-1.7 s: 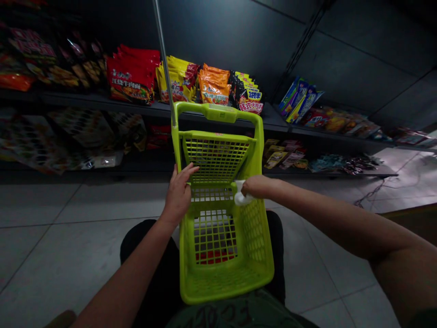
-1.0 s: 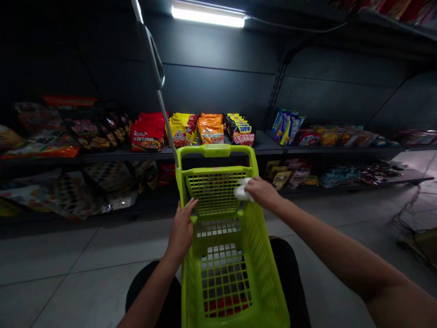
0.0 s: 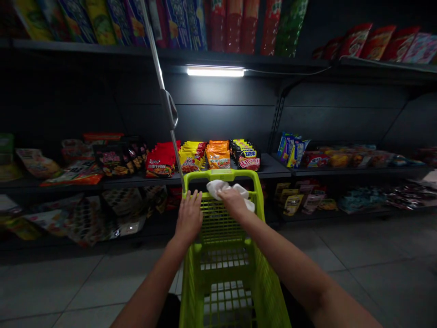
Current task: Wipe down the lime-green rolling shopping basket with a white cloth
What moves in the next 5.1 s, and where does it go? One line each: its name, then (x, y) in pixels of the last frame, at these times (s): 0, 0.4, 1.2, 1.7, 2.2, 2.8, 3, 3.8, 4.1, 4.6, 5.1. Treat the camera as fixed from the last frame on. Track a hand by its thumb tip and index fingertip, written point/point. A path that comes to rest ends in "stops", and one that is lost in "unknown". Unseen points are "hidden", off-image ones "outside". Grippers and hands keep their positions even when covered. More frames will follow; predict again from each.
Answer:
white cloth: (225, 191) (229, 183) (232, 192) (238, 246) (243, 243) (200, 246) (223, 205) (250, 183) (245, 180) (242, 182) (246, 177)
lime-green rolling shopping basket: (227, 261) (226, 250) (226, 252) (226, 264) (232, 288) (232, 288) (232, 288) (232, 288) (229, 250) (226, 259) (227, 274)
lime-green hinged mesh flap: (221, 219) (221, 219) (221, 219) (219, 219) (226, 242) (228, 245) (231, 248) (225, 164) (220, 161) (215, 165) (214, 174)
left hand: (197, 212)/(201, 195) (201, 212)/(204, 197) (201, 211)/(204, 196) (198, 214)/(207, 203) (207, 285)/(211, 253) (215, 302)/(223, 303) (213, 305)/(225, 302) (206, 159)/(183, 143) (213, 201)/(213, 185) (208, 217)/(215, 201) (209, 220)/(215, 207)
right hand: (224, 199)/(219, 196) (236, 178)/(232, 176) (240, 198)/(237, 196) (231, 228)/(227, 228) (235, 226)/(229, 229) (215, 264)/(199, 260) (232, 217)/(225, 217) (258, 173)/(252, 176) (253, 171)/(250, 174) (248, 172)/(247, 163) (250, 166)/(251, 160)

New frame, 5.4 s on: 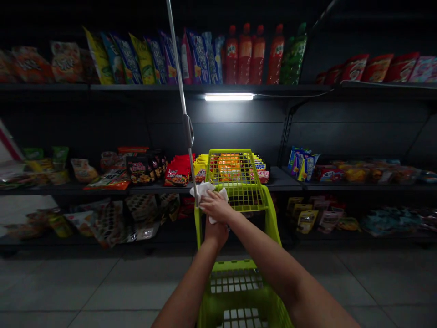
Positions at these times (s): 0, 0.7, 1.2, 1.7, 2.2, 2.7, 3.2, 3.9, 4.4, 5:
white cloth: (207, 195) (212, 190) (205, 181) (213, 168) (230, 156) (246, 159) (242, 191) (254, 197) (218, 176) (242, 193)
lime-green rolling shopping basket: (236, 266) (232, 256) (234, 251) (233, 248) (232, 246) (231, 246) (230, 248) (235, 251) stops
left hand: (225, 225)/(228, 214) (220, 221)/(226, 208) (227, 221)/(230, 208) (226, 219)/(229, 206) (226, 219)/(229, 206) (225, 218)/(228, 205) (221, 218)/(224, 206) (226, 217)/(229, 206) (213, 218)/(220, 217) (218, 218)/(222, 220)
right hand: (203, 208)/(199, 205) (219, 203)/(213, 200) (208, 189)/(200, 186) (212, 176)/(207, 171) (230, 163)/(226, 160) (251, 156)/(248, 156) (251, 184)/(251, 184) (255, 205)/(249, 206) (209, 186)/(204, 185) (240, 199)/(235, 199)

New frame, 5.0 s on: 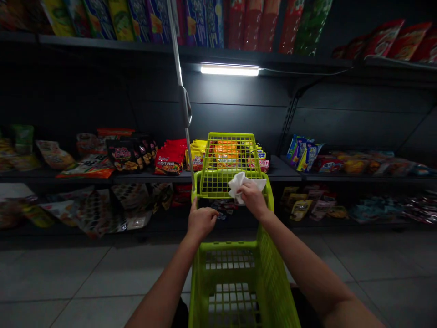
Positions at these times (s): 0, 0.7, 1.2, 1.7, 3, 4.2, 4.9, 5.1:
white cloth: (242, 186) (250, 188) (246, 185) (214, 177) (240, 185) (251, 169) (258, 164) (231, 159)
lime-green rolling shopping basket: (235, 251) (240, 256) (234, 249) hidden (227, 250) (229, 242) (234, 242) (238, 243)
right hand: (241, 192)/(235, 193) (247, 195)/(241, 193) (249, 194)/(244, 194) (203, 193)/(196, 188) (235, 191)/(232, 190) (251, 172)/(245, 168) (257, 165)/(252, 159) (229, 167)/(223, 159)

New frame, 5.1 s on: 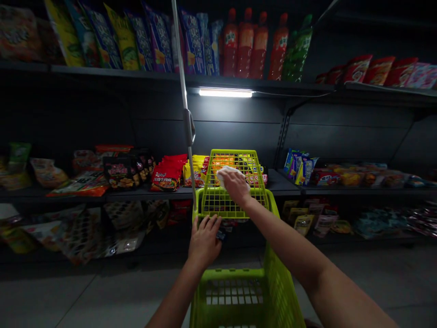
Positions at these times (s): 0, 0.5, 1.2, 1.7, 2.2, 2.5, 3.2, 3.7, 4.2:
white cloth: (229, 175) (254, 179) (265, 207) (282, 305) (273, 255) (269, 308) (267, 209) (297, 243) (264, 252)
lime-green rolling shopping basket: (238, 271) (232, 270) (231, 279) (230, 295) (234, 293) (228, 284) (237, 295) stops
lime-green hinged mesh flap: (234, 183) (234, 183) (234, 183) (234, 183) (234, 183) (234, 183) (240, 180) (260, 249) (247, 269)
left hand: (217, 238)/(223, 218) (211, 236)/(217, 217) (212, 236)/(218, 217) (211, 236)/(217, 217) (212, 236)/(216, 216) (209, 237)/(216, 218) (216, 229)/(208, 208) (245, 295)/(261, 277) outside
right hand: (227, 183)/(221, 175) (256, 179)/(253, 178) (266, 210)/(261, 204) outside (274, 271)/(266, 269) (268, 293)/(261, 290) (267, 197)/(268, 187) (294, 238)/(284, 225) (255, 275)/(242, 265)

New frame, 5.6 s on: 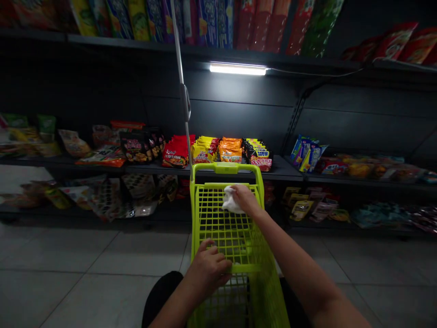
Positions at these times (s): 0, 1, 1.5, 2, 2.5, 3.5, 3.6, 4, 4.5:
white cloth: (231, 200) (206, 202) (211, 205) (223, 203) (238, 201) (240, 207) (240, 207) (250, 199) (250, 200)
left hand: (231, 273)/(228, 268) (227, 280)/(225, 270) (227, 283)/(224, 272) (226, 285)/(222, 276) (226, 286)/(221, 275) (225, 281)/(223, 273) (226, 280)/(223, 273) (226, 288)/(223, 276) (227, 285)/(225, 275)
right hand: (232, 192)/(228, 189) (200, 199)/(204, 197) (207, 201)/(210, 196) (221, 197)/(223, 196) (236, 187)/(234, 191) (235, 201)/(236, 197) (233, 200)/(235, 199) (249, 185)/(248, 189) (256, 180)/(253, 186)

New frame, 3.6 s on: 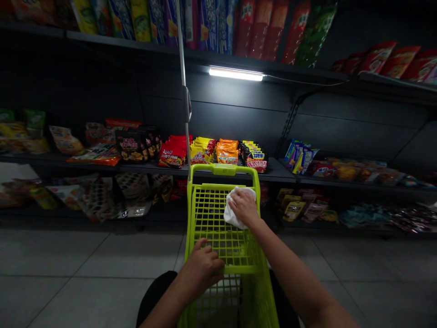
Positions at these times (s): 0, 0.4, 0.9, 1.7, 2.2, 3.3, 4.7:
white cloth: (236, 207) (245, 199) (246, 200) (253, 213) (239, 215) (219, 213) (204, 210)
right hand: (230, 200)/(231, 199) (245, 185)/(244, 189) (251, 181)/(249, 187) (245, 203)/(247, 203) (232, 205)/(233, 202) (216, 200)/(219, 202) (205, 193)/(205, 198)

